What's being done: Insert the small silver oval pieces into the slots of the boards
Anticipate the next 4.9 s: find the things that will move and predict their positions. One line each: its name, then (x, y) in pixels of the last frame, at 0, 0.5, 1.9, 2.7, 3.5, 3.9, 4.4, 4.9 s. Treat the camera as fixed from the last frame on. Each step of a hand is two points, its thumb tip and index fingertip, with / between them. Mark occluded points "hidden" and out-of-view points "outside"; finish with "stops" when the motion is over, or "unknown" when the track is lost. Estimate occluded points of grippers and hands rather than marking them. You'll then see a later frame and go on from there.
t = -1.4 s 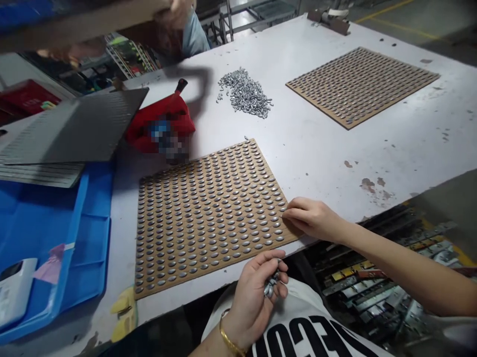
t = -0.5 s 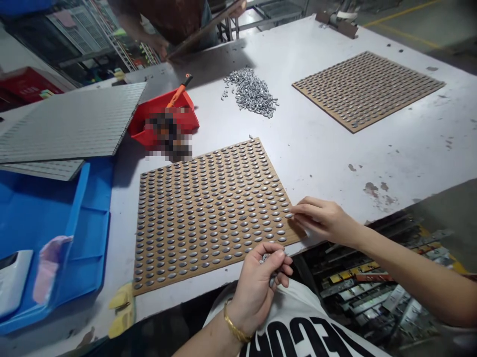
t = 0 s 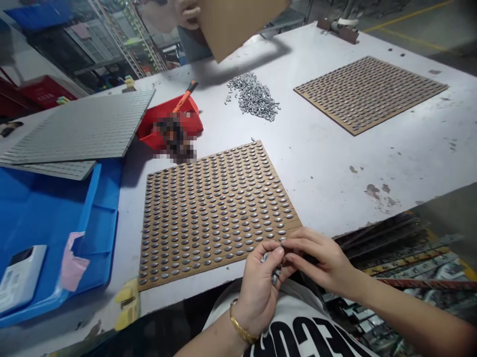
handful of small silver oval pieces: (274, 270) (257, 266) (275, 274) (274, 266) (281, 280) (285, 281) (272, 271) (248, 274)
left hand: (282, 248)/(280, 248) (259, 243)/(269, 246) (278, 254)/(285, 244) (293, 258)/(291, 263) (282, 253)/(290, 253) (290, 262)/(290, 249) (288, 259)/(288, 267) (251, 247)/(262, 255)
right hand: (294, 256)/(282, 247) (307, 234)/(302, 233) (294, 243)/(280, 236) (305, 267)/(297, 272) (306, 233)/(292, 235) (302, 255)/(286, 250) (301, 262)/(290, 265) (316, 243)/(306, 243)

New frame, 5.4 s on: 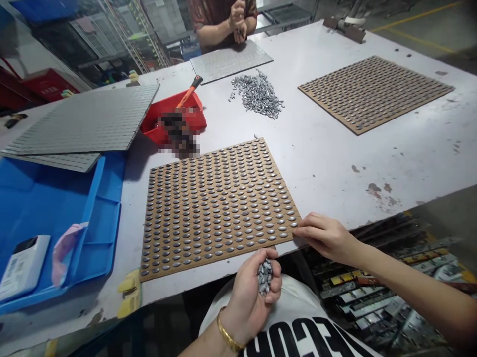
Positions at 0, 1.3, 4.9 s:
handful of small silver oval pieces: (265, 276) (128, 282) hidden
left hand: (266, 251)/(275, 255) (142, 258)/(143, 245) (243, 75)/(243, 82)
right hand: (305, 234)/(293, 236) (306, 209)/(300, 194) (310, 169)/(304, 166)

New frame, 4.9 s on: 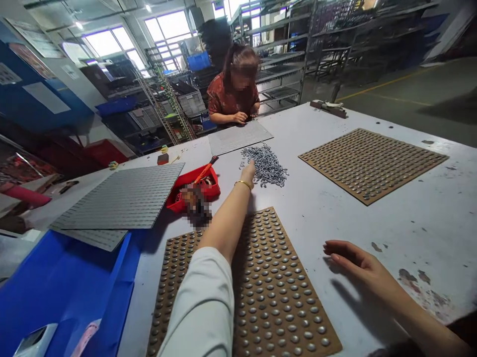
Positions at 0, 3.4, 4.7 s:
brown slotted board filled with silver pieces: (250, 288) (232, 293) (361, 161)
left hand: (256, 160)/(256, 162) (165, 237)/(170, 253) (313, 135)/(310, 145)
right hand: (333, 257)/(325, 247) (322, 275)/(327, 286) (426, 133)/(428, 137)

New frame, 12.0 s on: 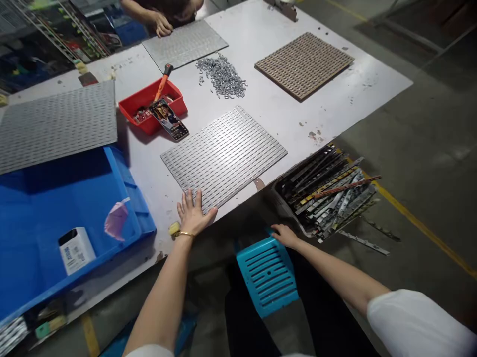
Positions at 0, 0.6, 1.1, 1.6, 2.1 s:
teal plastic stool: (268, 275) (266, 262) (247, 256) (245, 251) (264, 259)
left hand: (213, 208)/(198, 191) (237, 237)/(233, 228) (248, 256)/(246, 249) (244, 256)/(242, 251) (242, 254)/(242, 250)
right hand: (272, 233)/(272, 227) (267, 247)/(266, 238) (268, 245)/(267, 239) (268, 242)/(267, 239) (268, 237)/(268, 235)

